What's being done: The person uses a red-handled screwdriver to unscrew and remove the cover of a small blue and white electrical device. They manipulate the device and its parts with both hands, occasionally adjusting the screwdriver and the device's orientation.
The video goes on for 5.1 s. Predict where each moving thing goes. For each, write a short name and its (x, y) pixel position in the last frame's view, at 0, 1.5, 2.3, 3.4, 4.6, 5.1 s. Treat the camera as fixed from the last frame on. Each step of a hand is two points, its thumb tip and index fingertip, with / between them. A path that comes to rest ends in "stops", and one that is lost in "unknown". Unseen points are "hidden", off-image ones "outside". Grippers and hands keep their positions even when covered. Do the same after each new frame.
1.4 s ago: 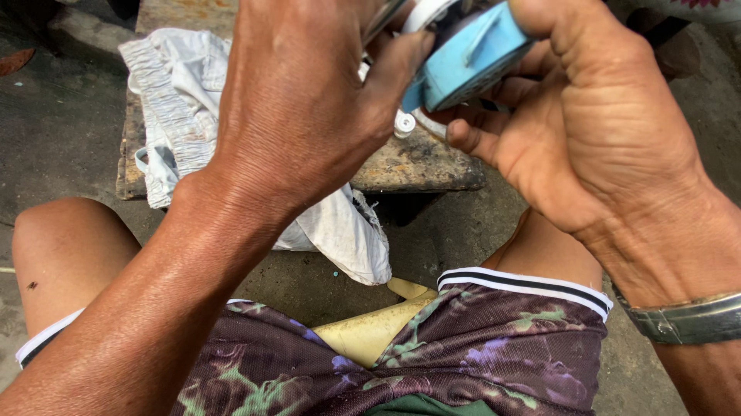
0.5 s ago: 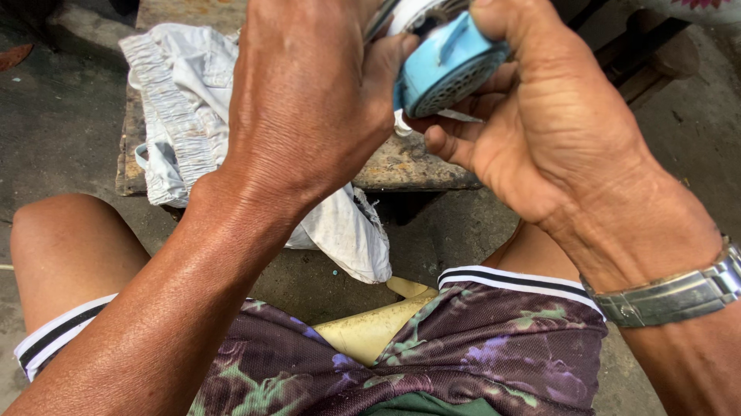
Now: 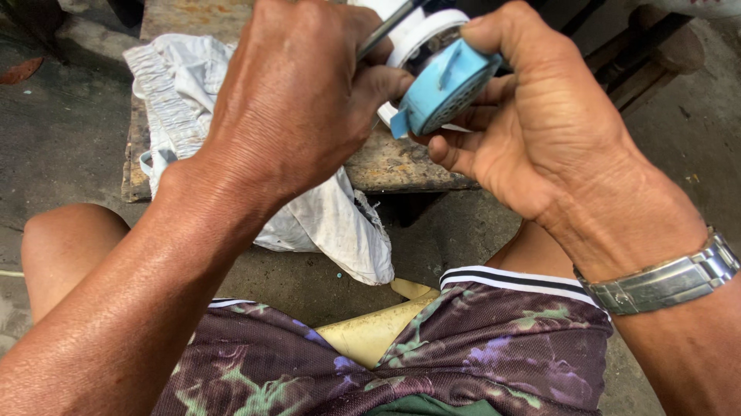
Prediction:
small blue and white electric fan: (440, 72) (423, 72) (431, 63) (453, 63) (478, 100) (488, 91)
red-handled screwdriver: (384, 28) (361, 22) (360, 25) (365, 24) (382, 70) (392, 90)
left hand: (396, 76)/(379, 65) (353, 69)/(358, 76) (378, 54)/(359, 63) (403, 24)/(389, 44) (395, 106)/(350, 114) (403, 101)/(376, 106)
right hand: (475, 29)/(432, 49) (446, 31)/(409, 43) (468, 16)/(411, 35) outside/(443, 13) (528, 60)/(468, 71) (545, 44)/(483, 52)

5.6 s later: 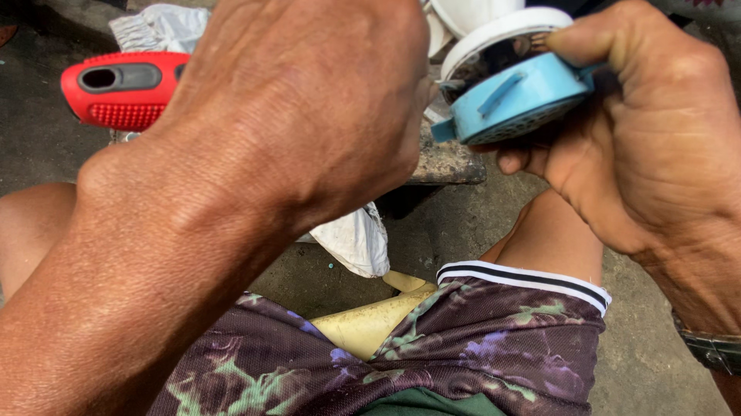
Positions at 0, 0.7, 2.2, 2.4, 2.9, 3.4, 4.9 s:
small blue and white electric fan: (512, 81) (531, 69) (543, 65) (542, 65) (532, 63) (545, 65) (599, 53)
red-handled screwdriver: (133, 90) (174, 150) (470, 69) (197, 164) (483, 49) (196, 148) (555, 32)
left hand: (370, 88)/(368, 61) (436, 85)/(399, 83) (434, 80)/(421, 124) (437, 82)/(427, 104) (441, 71)/(430, 116) (445, 74)/(425, 109) (497, 55)/(458, 93)
right hand: (574, 31)/(502, 39) outside/(511, 25) (608, 3)/(514, 32) (612, 4)/(516, 26) (604, 10)/(507, 30) (625, 7)/(541, 17) (713, 33)/(604, 27)

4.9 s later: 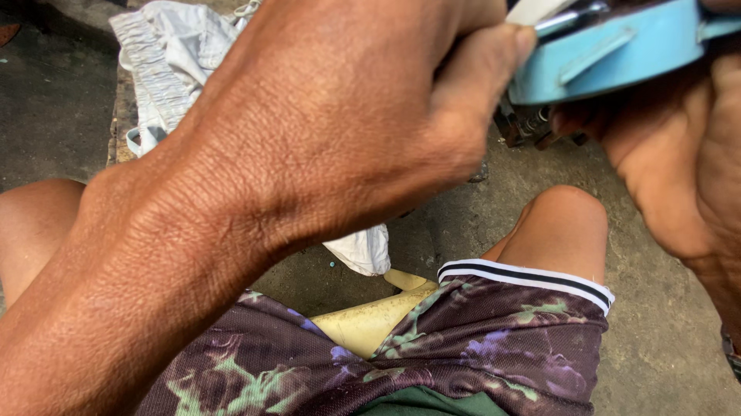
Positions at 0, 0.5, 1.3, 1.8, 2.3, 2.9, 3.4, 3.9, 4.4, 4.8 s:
small blue and white electric fan: (602, 46) (592, 54) (541, 82) (535, 79) (530, 82) (559, 60) (539, 69) (532, 73) (520, 81) (504, 94)
red-handled screwdriver: (558, 22) (535, 40) (506, 62) (497, 57) (91, 71) (495, 38) (494, 48) (493, 47) (368, 66) (260, 82)
left hand: (498, 46)/(458, 86) (501, 14)/(473, 68) (476, 85)/(444, 125) (442, 64)/(403, 71) (435, 68)/(411, 76) (425, 52)/(386, 91) (437, 55)/(396, 97) (443, 60)/(417, 71) (413, 62)/(363, 77) (379, 83)/(345, 87)
right hand: (719, 24)/(607, 19) outside (588, 47)/(502, 39) (580, 40)/(551, 23) (580, 41)/(564, 33) (629, 21)/(579, 27) (577, 46)/(517, 46) (580, 34)/(498, 49) (575, 40)/(492, 50) (558, 47)/(474, 69)

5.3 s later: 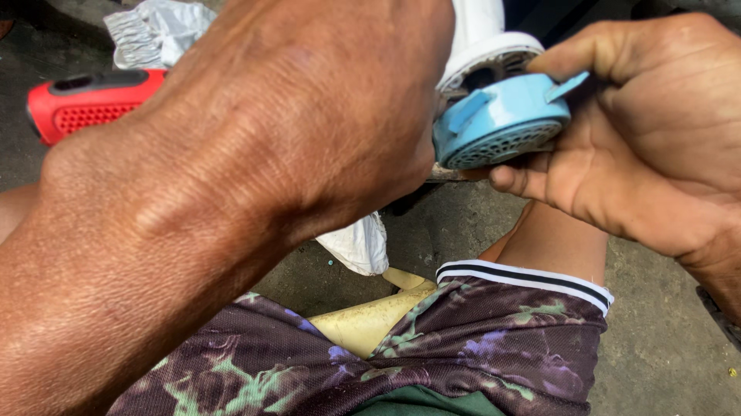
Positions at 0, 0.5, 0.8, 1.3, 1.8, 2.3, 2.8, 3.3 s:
small blue and white electric fan: (496, 102) (500, 103) (509, 101) (522, 83) (534, 76) (539, 78) (558, 67) (562, 81)
red-handled screwdriver: (98, 104) (71, 128) (93, 125) (478, 72) (115, 130) (511, 54) (132, 142) (102, 66)
left hand: (378, 106)/(362, 96) (374, 116)/(353, 127) (391, 117)/(370, 109) (438, 89)/(426, 127) (425, 82)/(415, 95) (469, 78)/(454, 116) (435, 84)/(415, 96) (443, 65)/(442, 41)
right hand: (540, 54)/(485, 65) (559, 50)/(494, 76) (568, 46)/(515, 66) (585, 34)/(508, 43) (602, 19)/(529, 40) (594, 28)/(519, 39) (602, 32)/(533, 28) (603, 23)/(536, 28)

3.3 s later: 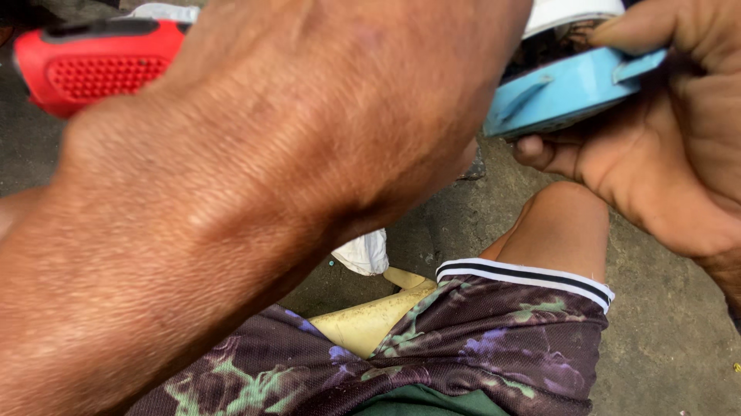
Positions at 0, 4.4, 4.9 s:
small blue and white electric fan: (562, 79) (542, 45) (576, 35)
red-handled screwdriver: (104, 67) (505, 13) (366, 18)
left hand: (441, 63)/(440, 40) (440, 7)/(406, 34) unknown
right hand: (601, 19)/(535, 26) outside outside

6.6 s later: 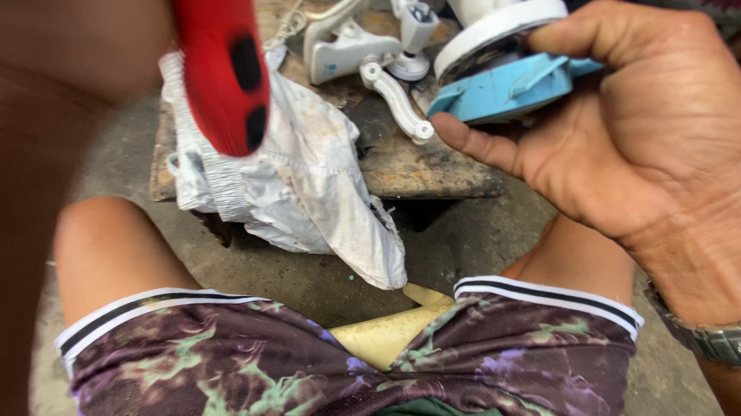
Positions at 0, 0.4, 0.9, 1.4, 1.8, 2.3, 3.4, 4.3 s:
small blue and white electric fan: (504, 72) (446, 41) (441, 12) outside (467, 21) (465, 65) (458, 76) (486, 52)
red-handled screwdriver: (226, 69) (209, 80) (187, 94) (162, 109) (117, 148) (152, 124) (429, 72) (441, 17)
left hand: outside/(305, 11) outside outside/(175, 48) outside/(347, 29) (403, 13)/(356, 77) (403, 91)/(361, 80) (380, 87)/(376, 110) (408, 36)/(368, 72)
right hand: (542, 31)/(495, 1) outside outside outside outside (486, 31)/(452, 42) (487, 36)/(429, 57) outside/(471, 17)

